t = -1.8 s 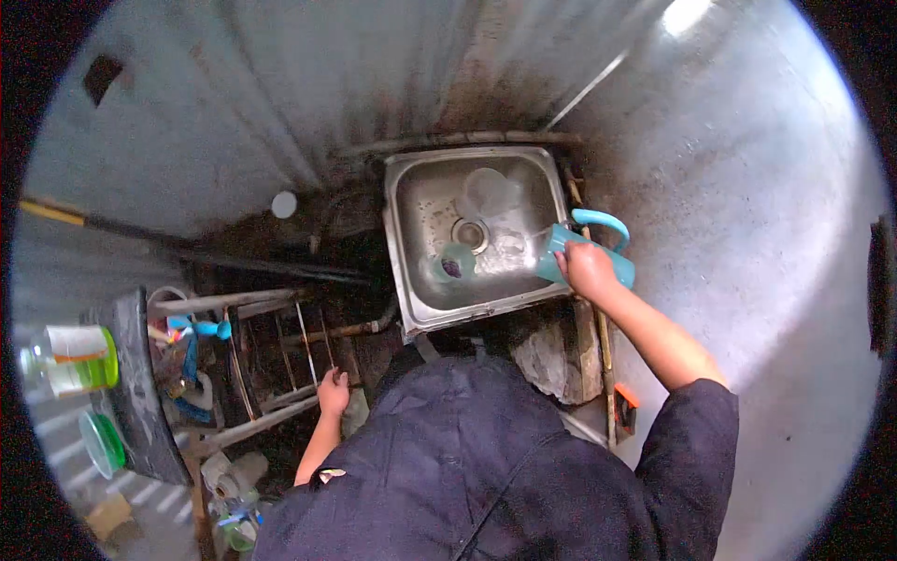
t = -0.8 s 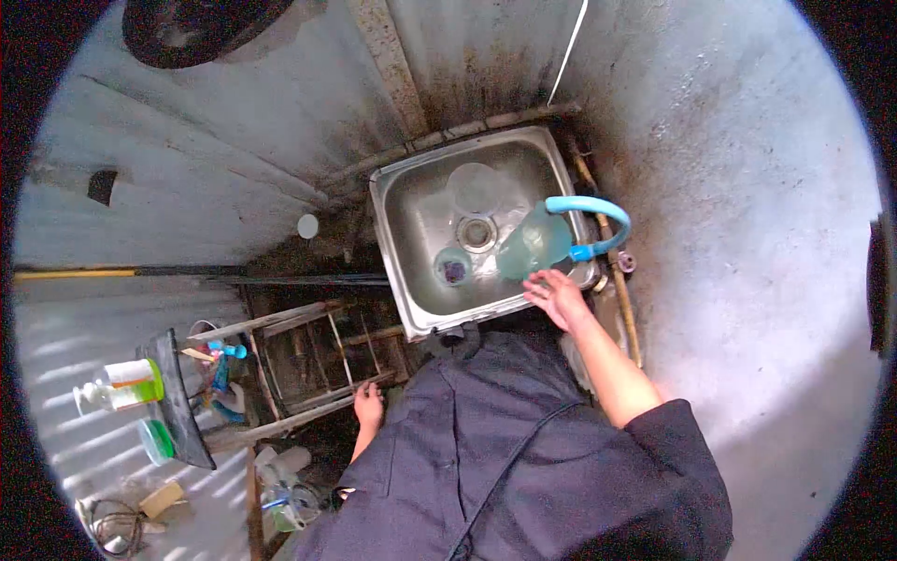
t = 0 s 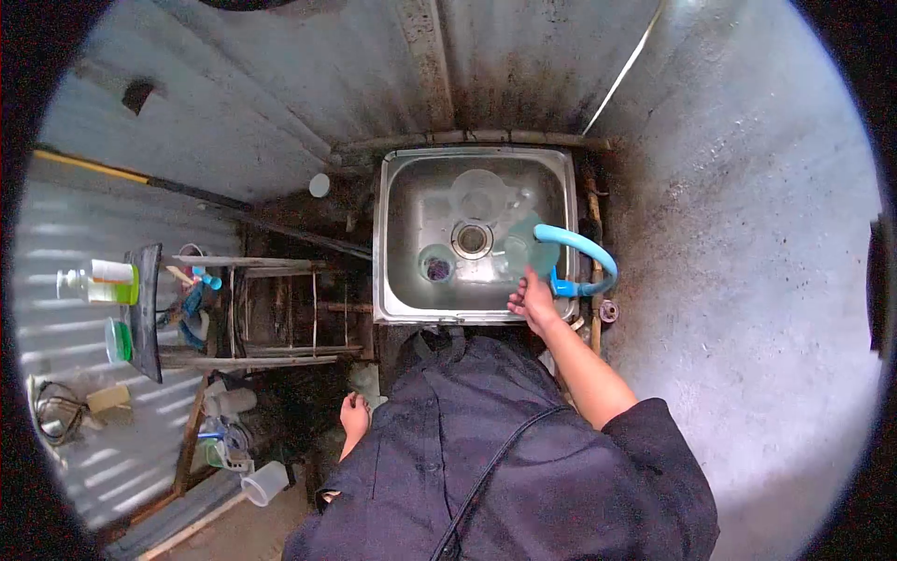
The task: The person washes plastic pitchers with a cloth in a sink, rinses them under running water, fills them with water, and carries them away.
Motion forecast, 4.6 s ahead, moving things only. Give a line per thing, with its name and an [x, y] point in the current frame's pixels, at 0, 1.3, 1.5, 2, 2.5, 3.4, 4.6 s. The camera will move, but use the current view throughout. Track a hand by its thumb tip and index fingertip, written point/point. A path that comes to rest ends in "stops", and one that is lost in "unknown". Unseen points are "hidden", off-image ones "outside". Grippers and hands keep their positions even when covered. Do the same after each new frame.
left hand: [359, 394]/[355, 391] [360, 407]/[349, 408] [361, 408]/[349, 408] [361, 404]/[349, 404] stops

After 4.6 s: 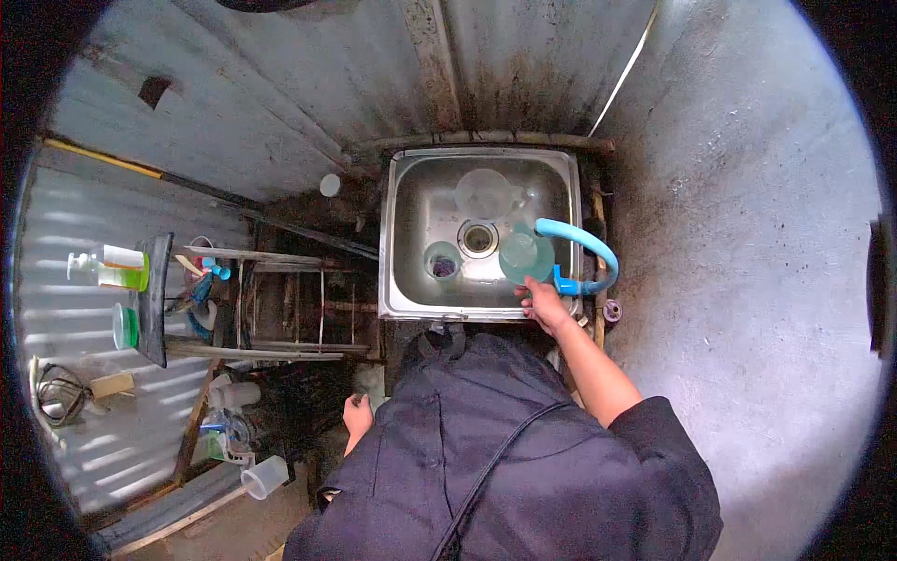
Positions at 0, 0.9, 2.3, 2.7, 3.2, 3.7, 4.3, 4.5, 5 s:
right hand: [527, 279]/[519, 288] [524, 279]/[515, 292] [517, 297]/[520, 288] [520, 297]/[516, 291] [524, 285]/[519, 285] [529, 276]/[527, 284] [519, 276]/[527, 280] stops

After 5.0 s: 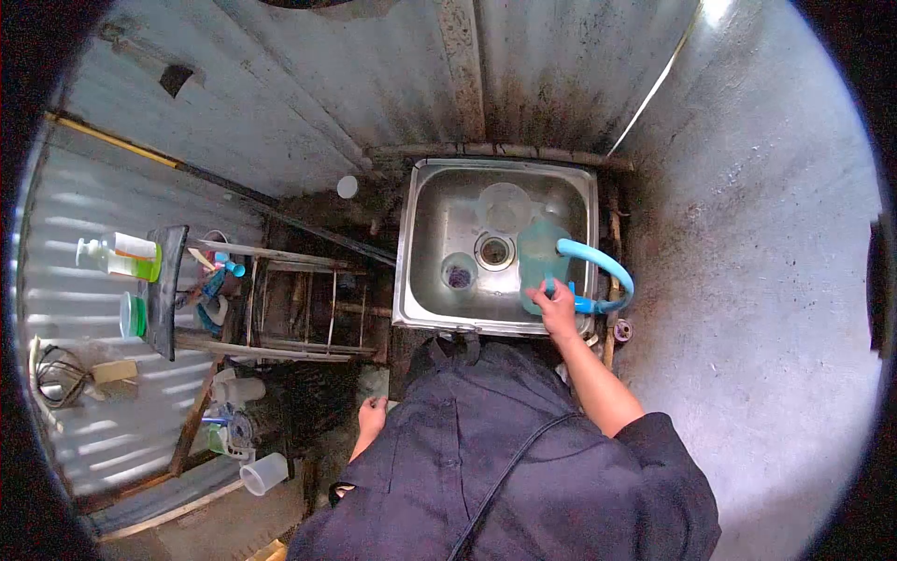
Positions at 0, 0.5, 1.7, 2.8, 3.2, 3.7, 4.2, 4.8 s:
teal plastic pitcher: [542, 264] [540, 272] [540, 288] [528, 290] [536, 289] [541, 282] stops
left hand: [385, 398]/[374, 397] [381, 398]/[371, 398] [391, 399]/[381, 400] [394, 413]/[388, 414] [393, 405]/[385, 407] [386, 397]/[379, 399] [387, 401]/[382, 403] [369, 363]/[358, 353]
right hand: [529, 293]/[540, 295] [530, 294]/[545, 300] [551, 279]/[550, 297] [507, 248]/[517, 263] [552, 262]/[548, 276] [564, 273]/[556, 284] [566, 274]/[558, 278] [571, 277]/[559, 283]

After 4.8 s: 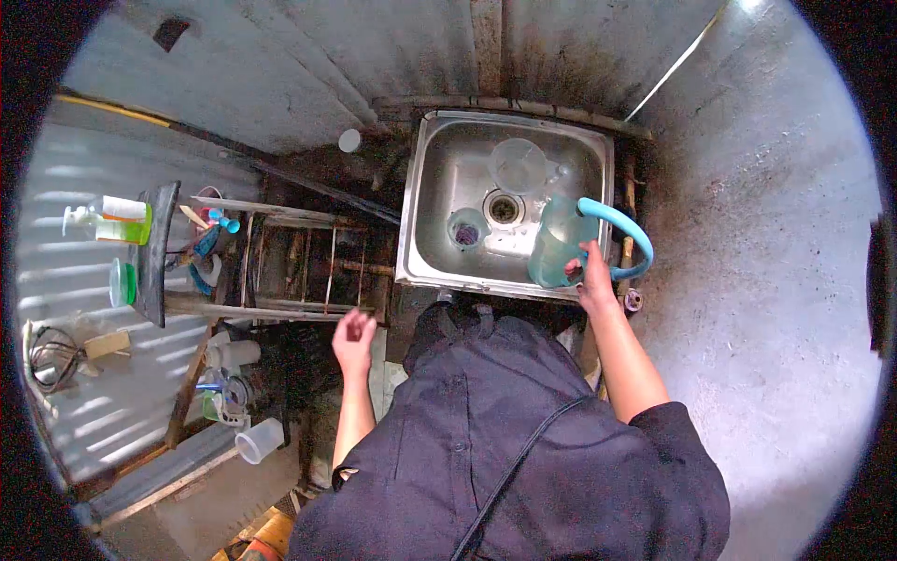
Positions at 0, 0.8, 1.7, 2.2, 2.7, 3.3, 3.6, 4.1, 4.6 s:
teal plastic pitcher: [562, 243] [564, 241] [557, 241] [560, 242] [561, 234] [559, 232] [562, 231] [554, 227] [545, 238]
left hand: [371, 322]/[360, 312] [223, 535]/[202, 469] [461, 370]/outside [287, 237]/[413, 244] [348, 363]/[352, 368] [369, 367]/[356, 368] [369, 357]/[357, 357] [350, 329]/[340, 329] [351, 300]/[348, 298]
right hand: [589, 240]/[575, 245] [587, 244]/[574, 251] [588, 243]/[579, 248] [577, 247]/[568, 255] [578, 248]/[566, 254] [578, 248]/[565, 251] [576, 252]/[566, 259] [565, 246]/[554, 250] [554, 255]/[545, 257]

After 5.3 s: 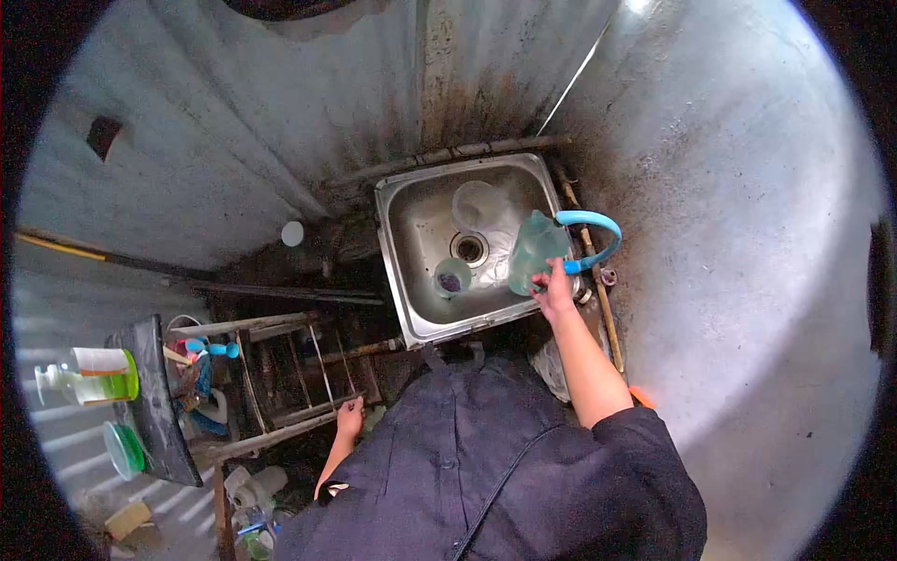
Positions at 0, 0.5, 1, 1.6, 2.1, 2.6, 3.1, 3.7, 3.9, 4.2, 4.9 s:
teal plastic pitcher: [537, 252] [539, 255] [541, 251] [532, 259] [520, 273] [556, 258] [535, 245] [534, 260] [537, 262] [531, 264] [526, 251]
right hand: [555, 257]/[545, 261] [558, 254]/[548, 255] [557, 254]/[548, 262] [555, 260]/[546, 268] [508, 253]/[521, 255] [516, 245]/[529, 249] [567, 246]/[560, 253] [549, 271]/[545, 273] [548, 280]/[542, 285] [538, 283]/[529, 293] [521, 264]/[510, 281]

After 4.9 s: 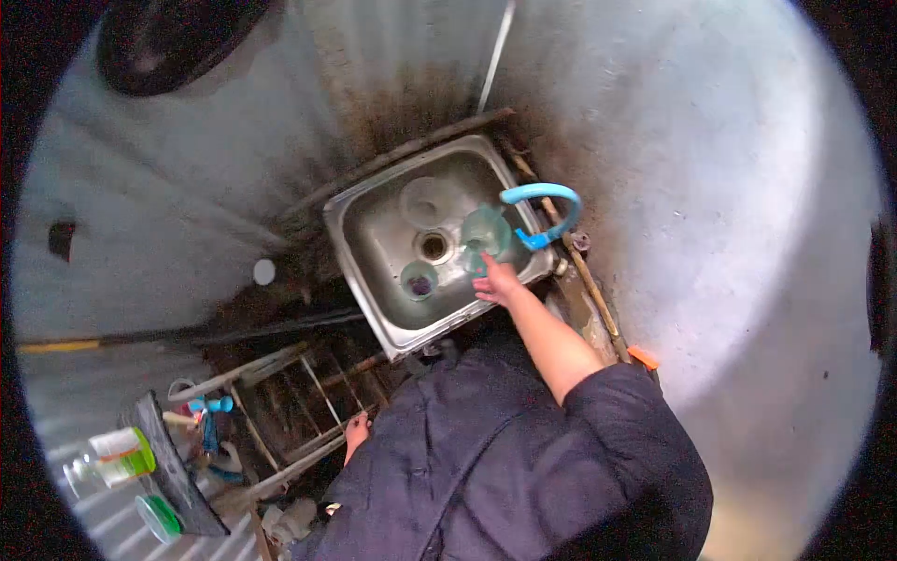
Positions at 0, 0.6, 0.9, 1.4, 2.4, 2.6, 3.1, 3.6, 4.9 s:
left hand: [363, 411]/[367, 418] [361, 411]/[362, 420] [371, 414]/[373, 422] [396, 420]/[398, 426] [441, 435]/[442, 441] [434, 437]/[435, 443] [436, 439]/[437, 443] [426, 441]/[434, 445] [446, 437]/[449, 442]
right hand: [482, 252]/[477, 270] [486, 249]/[481, 270] [493, 252]/[487, 269] [489, 254]/[483, 267] [497, 252]/[493, 268] [497, 248]/[493, 267] [491, 274]/[495, 271] [489, 248]/[491, 255] [477, 225]/[486, 234]

